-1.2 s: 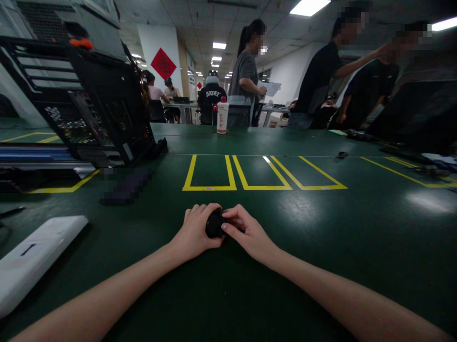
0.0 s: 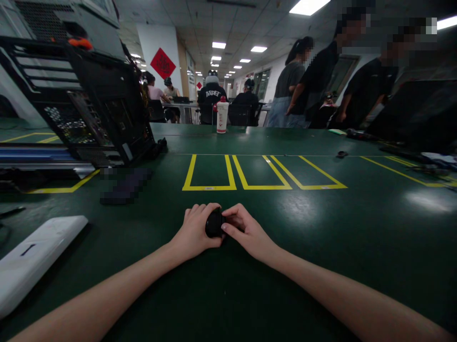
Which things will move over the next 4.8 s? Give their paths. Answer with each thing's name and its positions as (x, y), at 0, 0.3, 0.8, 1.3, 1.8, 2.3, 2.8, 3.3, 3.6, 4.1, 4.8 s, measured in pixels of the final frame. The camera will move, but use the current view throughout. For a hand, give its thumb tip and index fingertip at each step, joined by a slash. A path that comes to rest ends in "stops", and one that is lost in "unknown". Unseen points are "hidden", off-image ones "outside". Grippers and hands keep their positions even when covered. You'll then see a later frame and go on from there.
right hand: (224, 227)/(223, 217) (224, 230)/(223, 217) (224, 235)/(223, 216) (224, 232)/(223, 216) (224, 233)/(223, 216) (224, 232)/(223, 216) (224, 232)/(221, 216) (224, 233)/(222, 216) (224, 225)/(223, 213) (223, 227)/(223, 214) (224, 236)/(224, 217)

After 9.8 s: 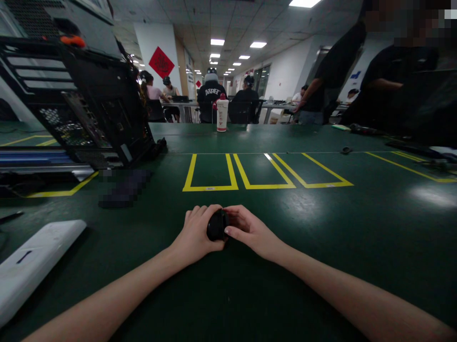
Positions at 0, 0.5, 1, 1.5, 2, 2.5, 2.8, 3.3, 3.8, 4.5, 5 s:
left hand: (223, 239)/(224, 212) (223, 238)/(224, 212) (223, 239)/(224, 212) (223, 239)/(224, 211) (223, 238)/(224, 212) (223, 238)/(224, 212) (222, 240)/(224, 212) (224, 240)/(225, 213) (225, 248)/(227, 213) stops
right hand: (228, 232)/(223, 214) (227, 230)/(224, 213) (227, 232)/(223, 215) (229, 232)/(223, 216) (233, 230)/(231, 214) (227, 230)/(223, 215) (227, 237)/(224, 219) (227, 234)/(224, 218) (227, 240)/(226, 223) (228, 247)/(227, 224) (229, 243)/(226, 223)

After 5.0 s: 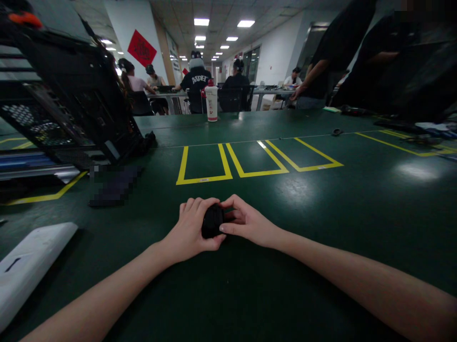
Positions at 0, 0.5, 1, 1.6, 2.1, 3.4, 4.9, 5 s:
right hand: (223, 231)/(219, 212) (222, 224)/(217, 211) (220, 222)/(218, 207) (220, 221)/(218, 207) (221, 223)/(220, 210) (223, 232)/(219, 211) (220, 223)/(219, 206) (222, 228)/(219, 209)

